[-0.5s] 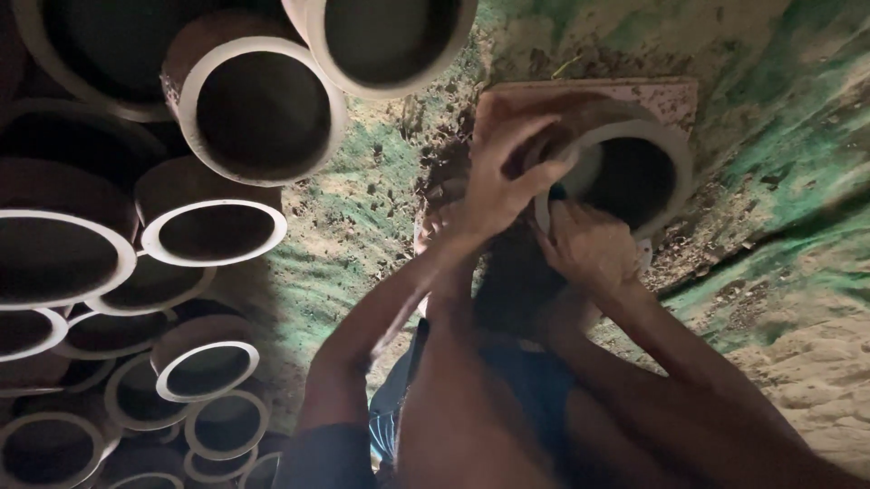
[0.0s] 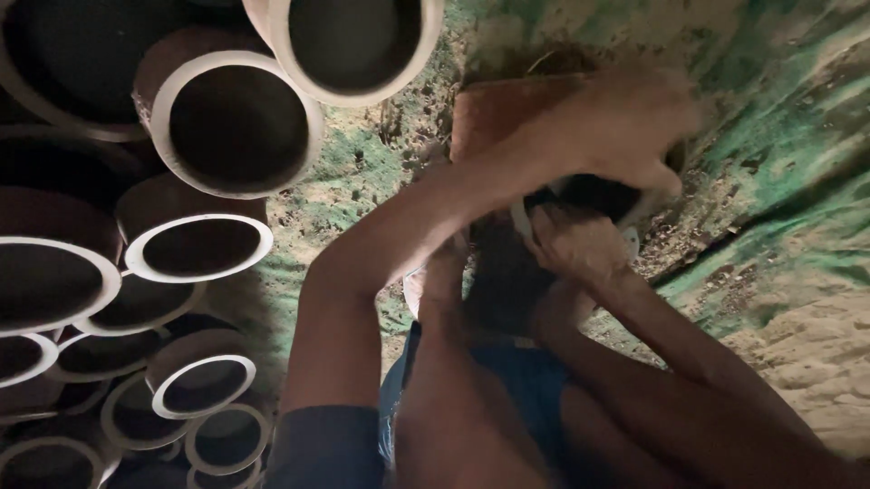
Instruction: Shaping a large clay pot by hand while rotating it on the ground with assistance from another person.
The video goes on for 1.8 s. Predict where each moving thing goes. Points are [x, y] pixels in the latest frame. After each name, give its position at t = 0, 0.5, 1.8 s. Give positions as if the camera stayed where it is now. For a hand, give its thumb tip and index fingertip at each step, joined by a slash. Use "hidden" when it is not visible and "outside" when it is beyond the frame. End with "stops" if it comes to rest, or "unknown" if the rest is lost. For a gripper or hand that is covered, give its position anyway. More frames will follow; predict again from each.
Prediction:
round clay pot: [591, 170] [591, 170] [536, 235]
left hand: [676, 182]/[676, 129] [582, 155]/[584, 98] [472, 143]/[492, 106]
right hand: [527, 232]/[547, 225] [532, 232]/[548, 225] [604, 282]/[602, 300]

